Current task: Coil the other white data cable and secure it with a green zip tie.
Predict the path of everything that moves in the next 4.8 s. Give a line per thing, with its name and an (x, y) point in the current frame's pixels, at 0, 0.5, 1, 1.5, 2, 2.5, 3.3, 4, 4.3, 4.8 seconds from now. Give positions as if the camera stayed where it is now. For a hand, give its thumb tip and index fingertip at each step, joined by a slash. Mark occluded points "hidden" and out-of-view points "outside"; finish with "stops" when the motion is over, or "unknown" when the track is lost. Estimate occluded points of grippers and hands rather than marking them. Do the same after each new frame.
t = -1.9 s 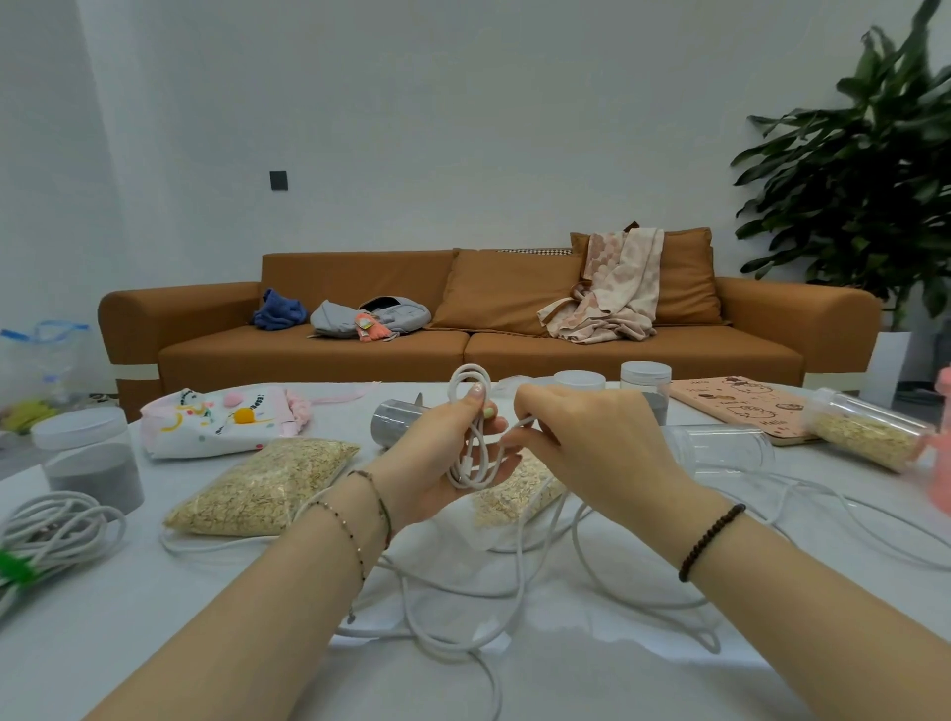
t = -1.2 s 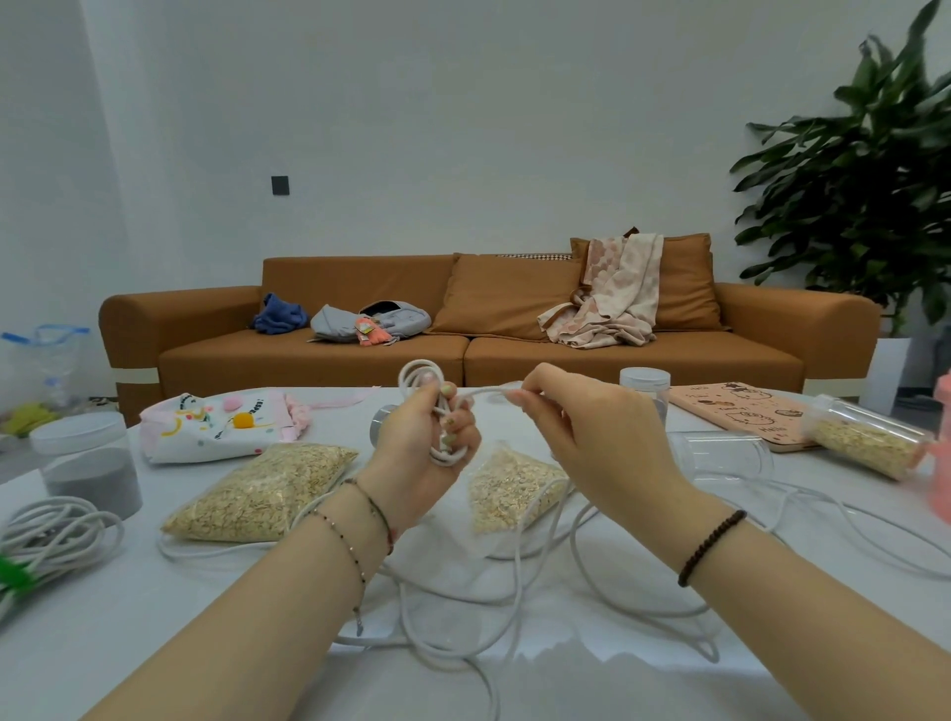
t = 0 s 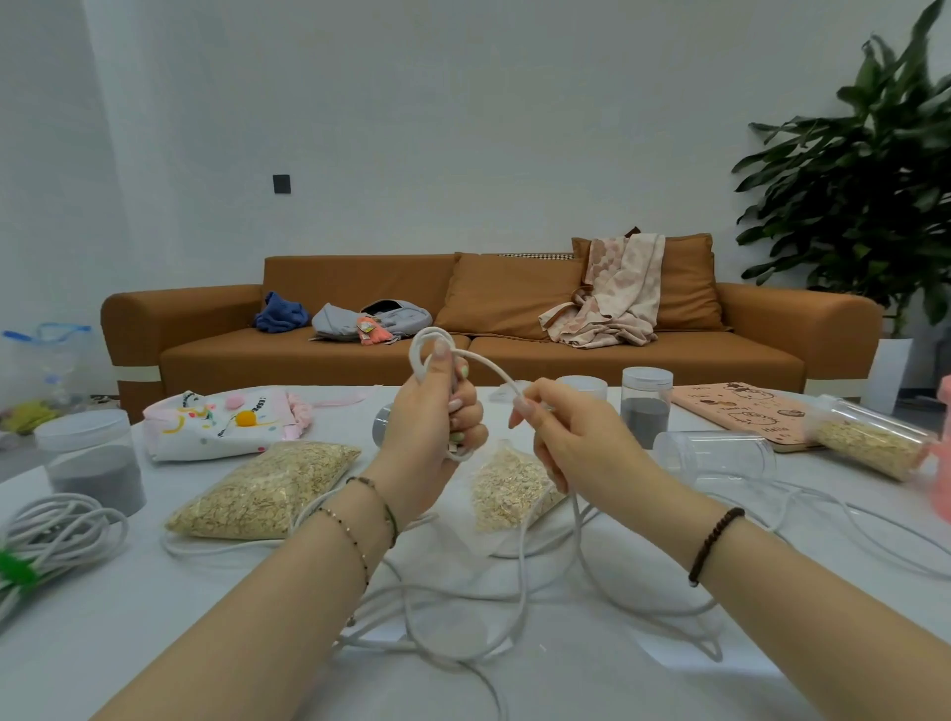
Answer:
white data cable: (450, 379) (484, 364) (436, 390) (377, 386) (439, 414) (466, 425) (460, 413) (516, 448) (519, 463) (436, 388)
left hand: (446, 339)/(468, 376) (494, 361)/(512, 394) (432, 341)/(450, 360) (336, 330)/(359, 346) (424, 342)/(440, 362) (479, 368)/(495, 390) (469, 367)/(481, 392) (555, 413)/(546, 461) (552, 435)/(544, 474) (451, 356)/(461, 370)
right hand: (519, 399)/(515, 427) (515, 417)/(527, 447) (488, 443)/(491, 460) (493, 411)/(505, 448) (499, 409)/(518, 419) (499, 420)/(521, 423) (547, 381)/(556, 411) (523, 389)/(543, 414) (530, 365)/(565, 384) (530, 382)/(527, 406)

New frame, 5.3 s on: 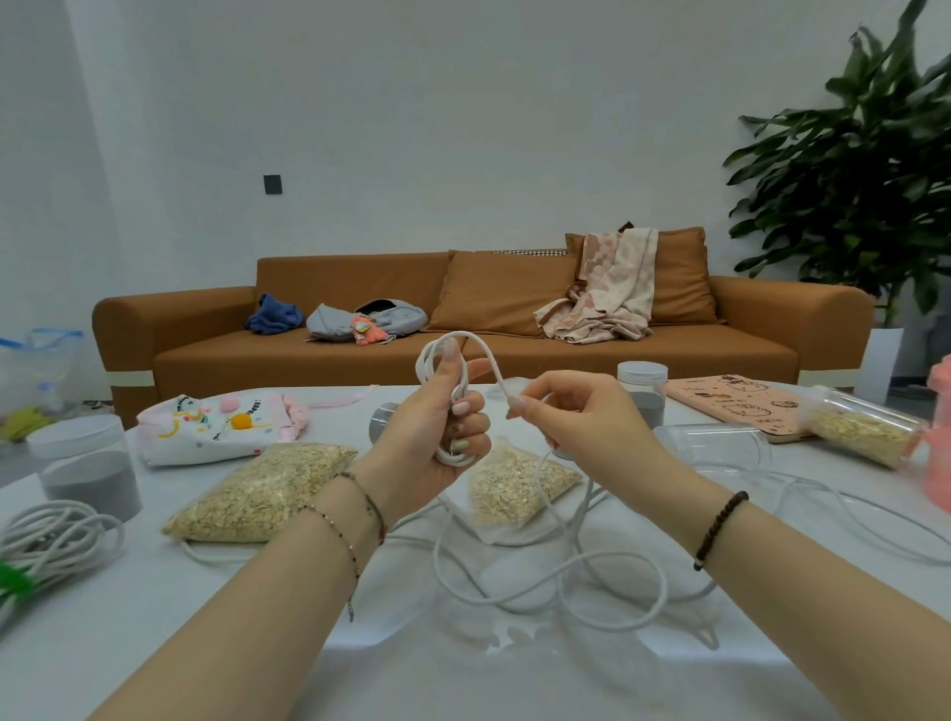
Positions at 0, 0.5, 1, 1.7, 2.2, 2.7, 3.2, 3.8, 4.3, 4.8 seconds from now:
white data cable: (455, 394) (451, 397) (451, 400) (463, 411) (409, 398) (375, 399) (468, 441) (466, 445) (370, 394) (432, 394)
left hand: (453, 340)/(490, 367) (395, 333)/(490, 376) (390, 335)/(483, 388) (442, 335)/(473, 405) (354, 325)/(409, 376) (336, 324)/(364, 366) (500, 395)/(498, 425) (516, 404)/(500, 437) (363, 340)/(368, 367) (432, 324)/(448, 381)
right hand: (510, 395)/(512, 415) (503, 398)/(505, 428) (506, 404)/(513, 433) (482, 437)/(491, 458) (473, 465)/(489, 487) (506, 423)/(503, 454) (513, 412)/(512, 419) (500, 427)/(526, 425) (504, 398)/(510, 426) (525, 376)/(520, 395)

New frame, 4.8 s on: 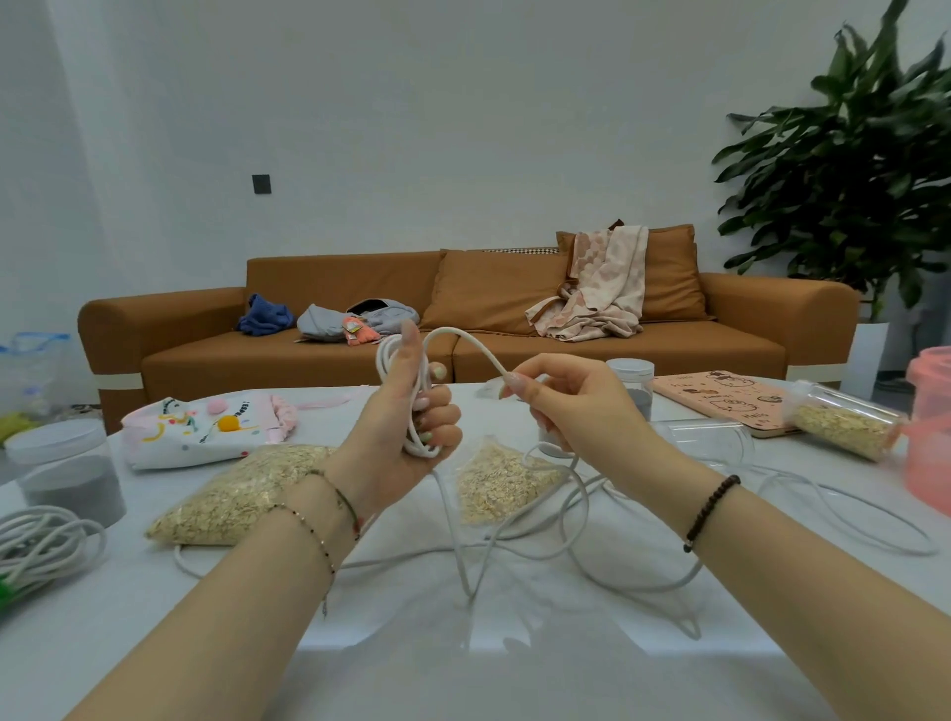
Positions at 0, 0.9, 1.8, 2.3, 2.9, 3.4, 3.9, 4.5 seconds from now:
white data cable: (416, 394) (453, 413) (392, 384) (414, 394) (457, 428) (444, 415) (385, 395) (371, 384)
left hand: (416, 323)/(432, 380) (479, 379)/(489, 402) (386, 338)/(406, 345) (426, 348)/(430, 365) (482, 385)/(487, 410) (465, 377)/(470, 398) (382, 357)/(395, 370) (364, 343)/(381, 357)
right hand: (509, 374)/(504, 394) (475, 413)/(503, 443) (467, 438)/(483, 471) (492, 405)/(507, 432) (483, 406)/(513, 411) (491, 384)/(506, 419) (486, 378)/(504, 429) (544, 350)/(556, 378)

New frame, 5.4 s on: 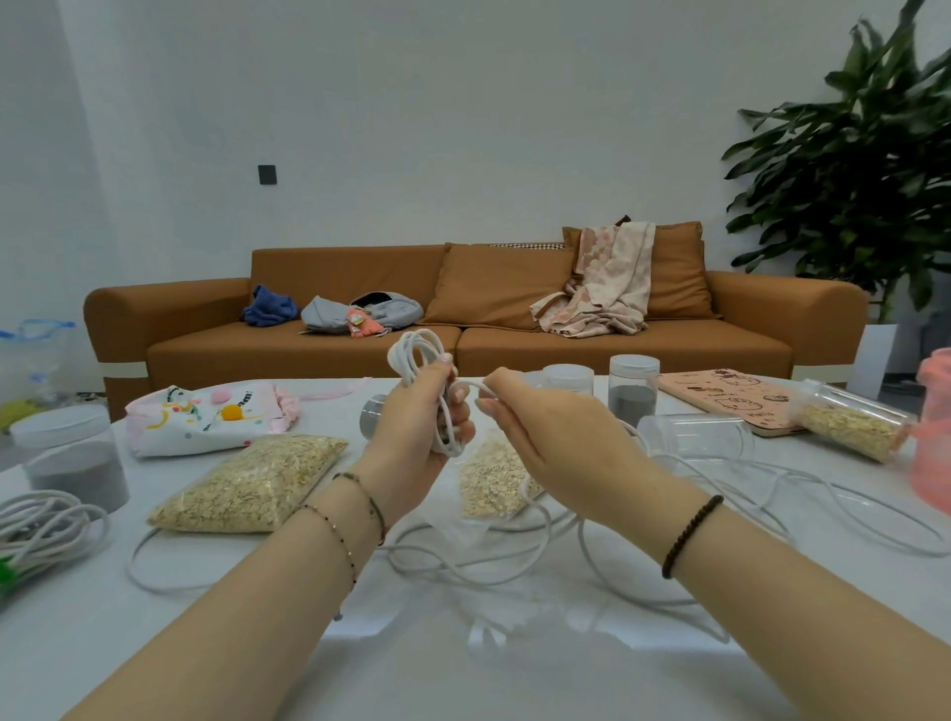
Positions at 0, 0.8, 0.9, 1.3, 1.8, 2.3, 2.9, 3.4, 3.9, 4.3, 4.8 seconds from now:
white data cable: (443, 398) (447, 402) (421, 392) (465, 410) (454, 399) (435, 395) (315, 360) (407, 378) (443, 402) (473, 435) (460, 415)
left hand: (454, 359)/(457, 375) (463, 353)/(466, 379) (426, 346)/(436, 367) (479, 345)/(479, 397) (476, 356)/(477, 389) (431, 348)/(451, 375) (293, 328)/(328, 341) (402, 333)/(419, 354) (447, 356)/(465, 378) (491, 385)/(503, 418) (486, 379)/(486, 411)
right hand: (482, 399)/(492, 404) (529, 354)/(543, 399) (530, 359)/(539, 404) (514, 387)/(510, 409) (489, 403)/(505, 424) (477, 422)/(492, 443) (471, 428)/(486, 461) (513, 409)/(511, 431) (506, 392)/(497, 408) (488, 411)/(495, 426) (489, 410)/(511, 426)

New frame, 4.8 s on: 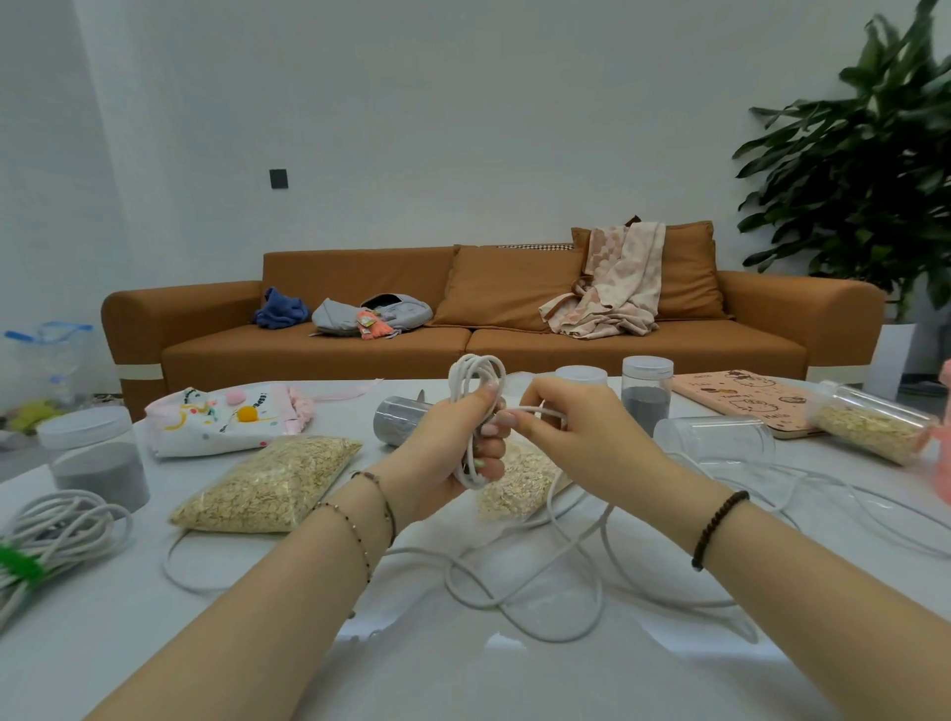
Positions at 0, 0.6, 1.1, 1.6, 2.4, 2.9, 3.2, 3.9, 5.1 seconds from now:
white data cable: (475, 416) (424, 393) (477, 395) (496, 397) (473, 386) (480, 399) (447, 394) (350, 387) (478, 419)
left hand: (500, 381)/(501, 412) (416, 349)/(432, 371) (509, 382)/(518, 399) (520, 408)/(507, 425) (512, 356)/(508, 405) (500, 365)/(506, 407) (439, 338)/(475, 370) (316, 352)/(349, 367) (494, 372)/(503, 397)
right hand: (504, 412)/(526, 428) (524, 364)/(509, 398) (563, 353)/(553, 385) (549, 353)/(554, 393) (499, 391)/(497, 434) (482, 431)/(487, 470) (471, 423)/(483, 482) (462, 463)/(470, 521) (514, 395)/(527, 418)

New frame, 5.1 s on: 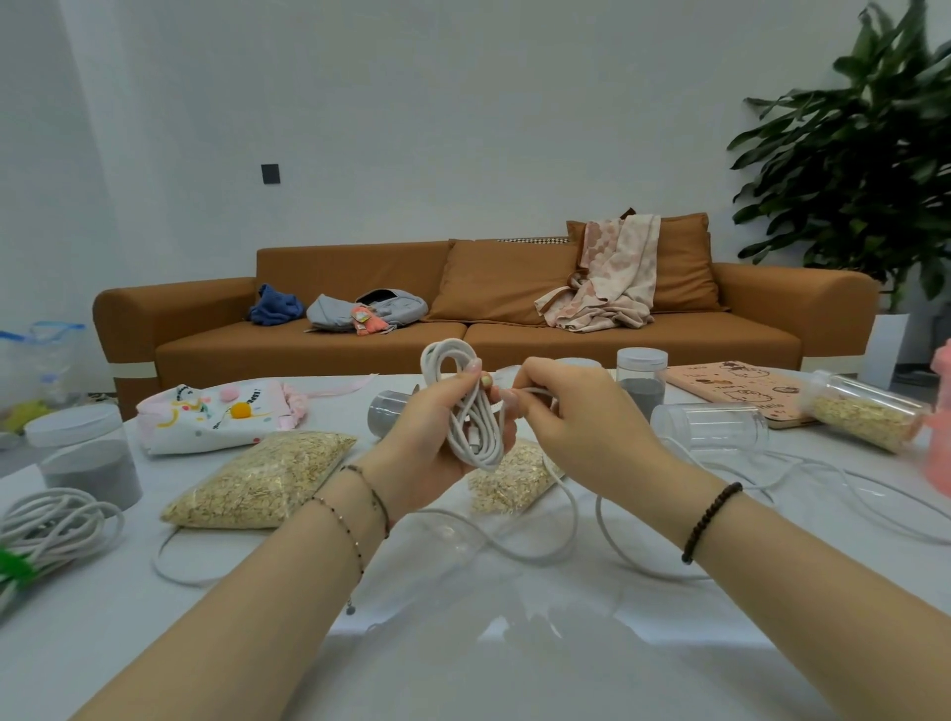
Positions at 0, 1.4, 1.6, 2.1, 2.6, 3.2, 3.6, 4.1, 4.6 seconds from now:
white data cable: (471, 412) (511, 432) (506, 423) (444, 388) (427, 382) (450, 396) (423, 392) (338, 369) (468, 402)
left hand: (487, 365)/(495, 389) (550, 429)/(559, 445) (513, 437)/(507, 454) (470, 386)/(474, 388) (482, 399)/(459, 376) (487, 335)/(477, 361) (404, 326)/(431, 359) (315, 326)/(347, 328) (484, 345)/(493, 377)
right hand: (507, 387)/(520, 410) (552, 342)/(569, 386) (523, 354)/(552, 393) (498, 393)/(517, 433) (502, 384)/(510, 420) (496, 413)/(480, 426) (471, 428)/(476, 432) (508, 418)/(545, 457) (563, 346)/(569, 383)

